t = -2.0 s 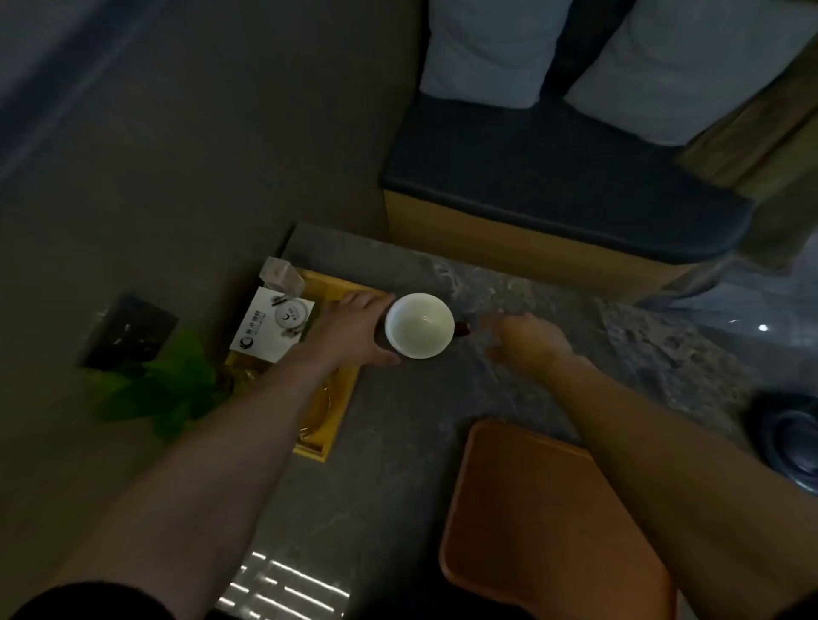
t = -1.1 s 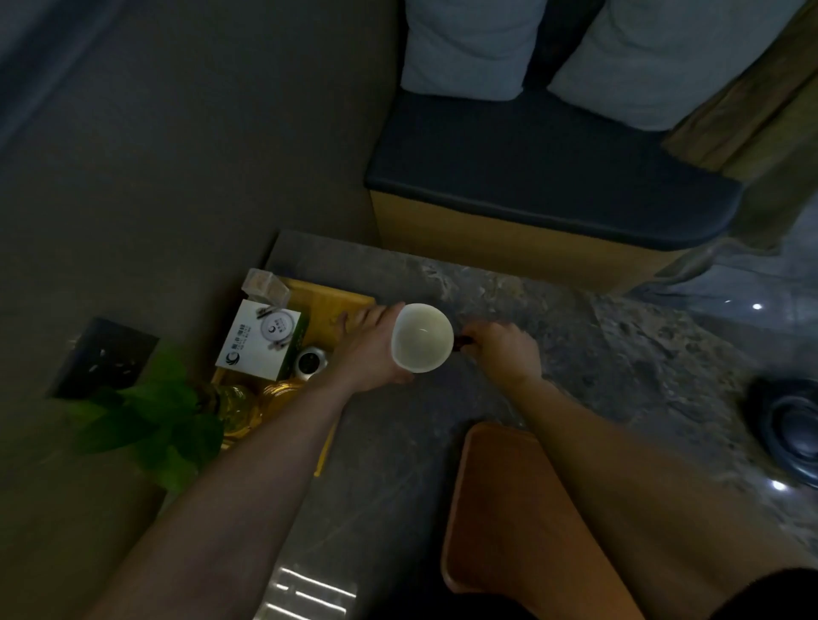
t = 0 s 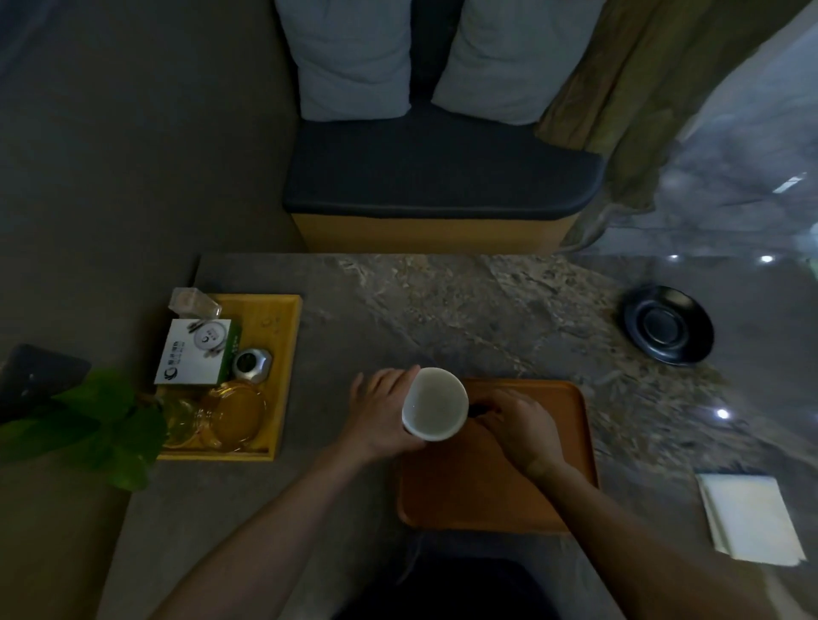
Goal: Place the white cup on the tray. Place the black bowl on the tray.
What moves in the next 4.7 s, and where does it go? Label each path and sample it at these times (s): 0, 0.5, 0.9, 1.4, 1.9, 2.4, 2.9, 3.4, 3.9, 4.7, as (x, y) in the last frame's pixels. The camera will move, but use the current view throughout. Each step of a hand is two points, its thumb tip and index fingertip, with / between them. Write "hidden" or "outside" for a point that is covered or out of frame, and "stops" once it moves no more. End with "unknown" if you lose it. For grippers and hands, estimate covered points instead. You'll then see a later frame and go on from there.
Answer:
left hand: (427, 440)/(413, 363) (434, 439)/(419, 366) (435, 441)/(415, 365) (428, 468)/(409, 438) (551, 545)/(530, 505) (615, 514)/(594, 478) (600, 437)/(585, 414) (612, 380)/(594, 358) (622, 347)/(610, 313) (656, 354)/(631, 285)
right hand: (476, 412)/(470, 404) (482, 414)/(477, 404) (482, 412)/(478, 403) (506, 480)/(510, 453) (682, 567)/(676, 553) (796, 585)/(778, 557) (749, 490)/(736, 475) (728, 418)/(719, 403) (705, 366)/(714, 328) (684, 368)/(707, 306)

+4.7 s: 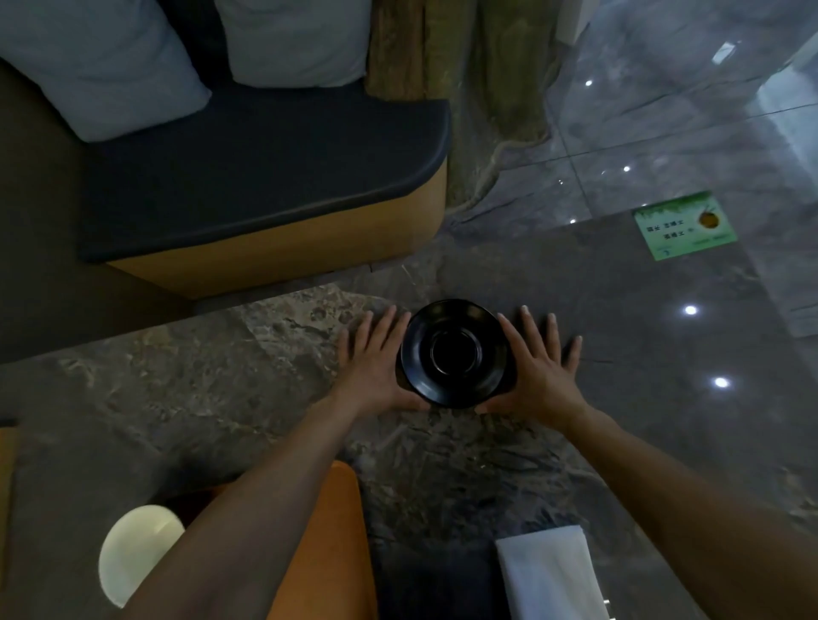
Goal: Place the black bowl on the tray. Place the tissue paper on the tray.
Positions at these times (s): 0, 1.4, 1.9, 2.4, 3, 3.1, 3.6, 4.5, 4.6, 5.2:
shallow black bowl: (454, 353) (415, 516) (345, 581) (298, 602) (296, 572) (297, 569) (297, 563) stops
left hand: (433, 402)/(407, 311) (413, 598)/(342, 481) outside/(278, 547) outside/(230, 566) outside/(225, 543) outside/(227, 542) outside/(223, 544) outside outside outside/(496, 567)
right hand: (473, 408)/(502, 315) (456, 596)/(451, 443) outside/(381, 495) outside/(338, 520) outside/(337, 500) (328, 618)/(338, 499) (336, 604)/(343, 493) outside/(436, 612) outside/(466, 619) outside/(591, 561)

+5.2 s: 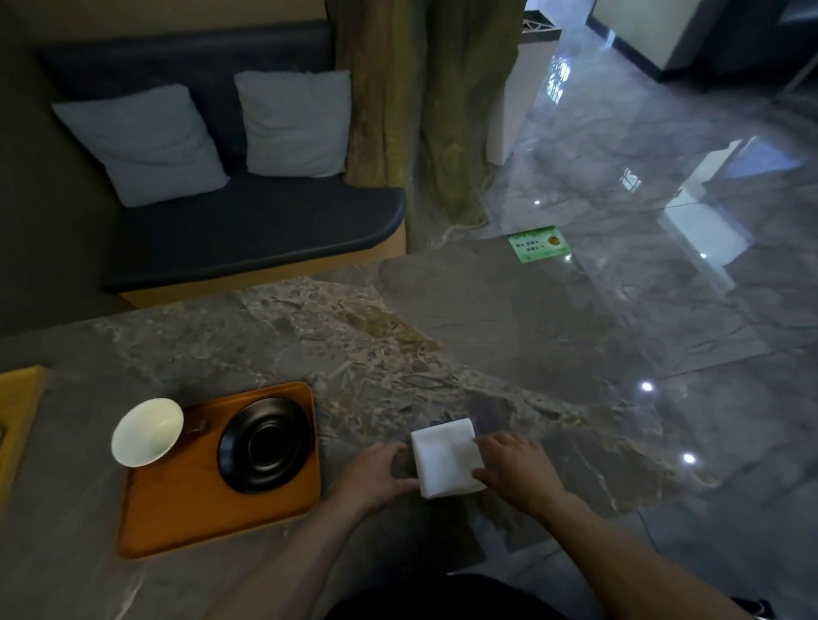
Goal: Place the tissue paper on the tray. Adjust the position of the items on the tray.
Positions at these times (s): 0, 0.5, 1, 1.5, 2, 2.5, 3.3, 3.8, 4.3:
folded white tissue paper: (447, 458) (448, 460) (449, 462) (442, 469) (375, 487) (215, 519) (155, 513) (154, 506) (158, 503)
left hand: (422, 482)/(409, 446) (428, 482)/(412, 427) (429, 476)/(413, 431) (418, 470)/(408, 451) (338, 480)/(329, 459) (180, 513)/(171, 499) (127, 530)/(124, 491) (138, 530)/(127, 484) (144, 535)/(143, 493)
right hand: (472, 470)/(473, 434) (468, 477)/(464, 408) (468, 469)/(463, 421) (465, 462)/(466, 444) (394, 458)/(392, 442) (247, 483)/(254, 458) (187, 506)/(204, 464) (175, 509)/(197, 456) (173, 517)/(192, 462)

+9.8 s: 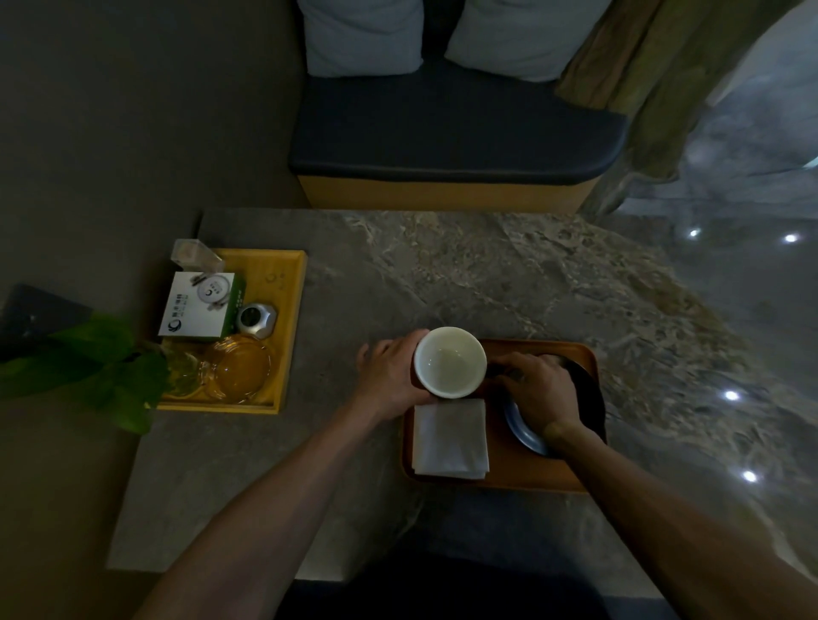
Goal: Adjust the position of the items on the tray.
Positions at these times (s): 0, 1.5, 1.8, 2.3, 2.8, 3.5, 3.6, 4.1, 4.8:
left hand: (442, 395)/(428, 329) (530, 449)/(502, 395) (539, 445)/(505, 388) (539, 448)/(508, 388) (532, 462)/(504, 396) (530, 465)/(501, 401) stops
right hand: (499, 374)/(493, 361) (599, 454)/(609, 387) (594, 445)/(601, 372) (589, 451)/(602, 374) (581, 463)/(601, 389) stops

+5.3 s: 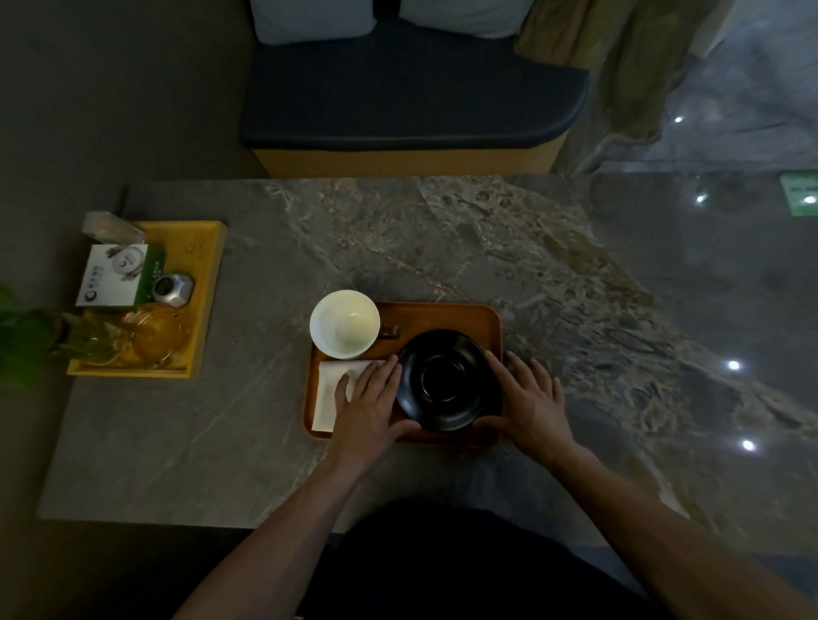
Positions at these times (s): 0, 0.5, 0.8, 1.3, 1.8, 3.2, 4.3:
left hand: (418, 420)/(397, 364) (420, 416)/(398, 360) (418, 414)/(399, 358) (417, 414)/(397, 357) (369, 425)/(361, 378) (324, 424)/(329, 371) (317, 426)/(324, 371)
right hand: (475, 417)/(494, 349) (474, 414)/(494, 345) (473, 415)/(492, 346) (473, 416)/(492, 346) (466, 424)/(492, 374) (361, 426)/(376, 365) (360, 425)/(370, 364)

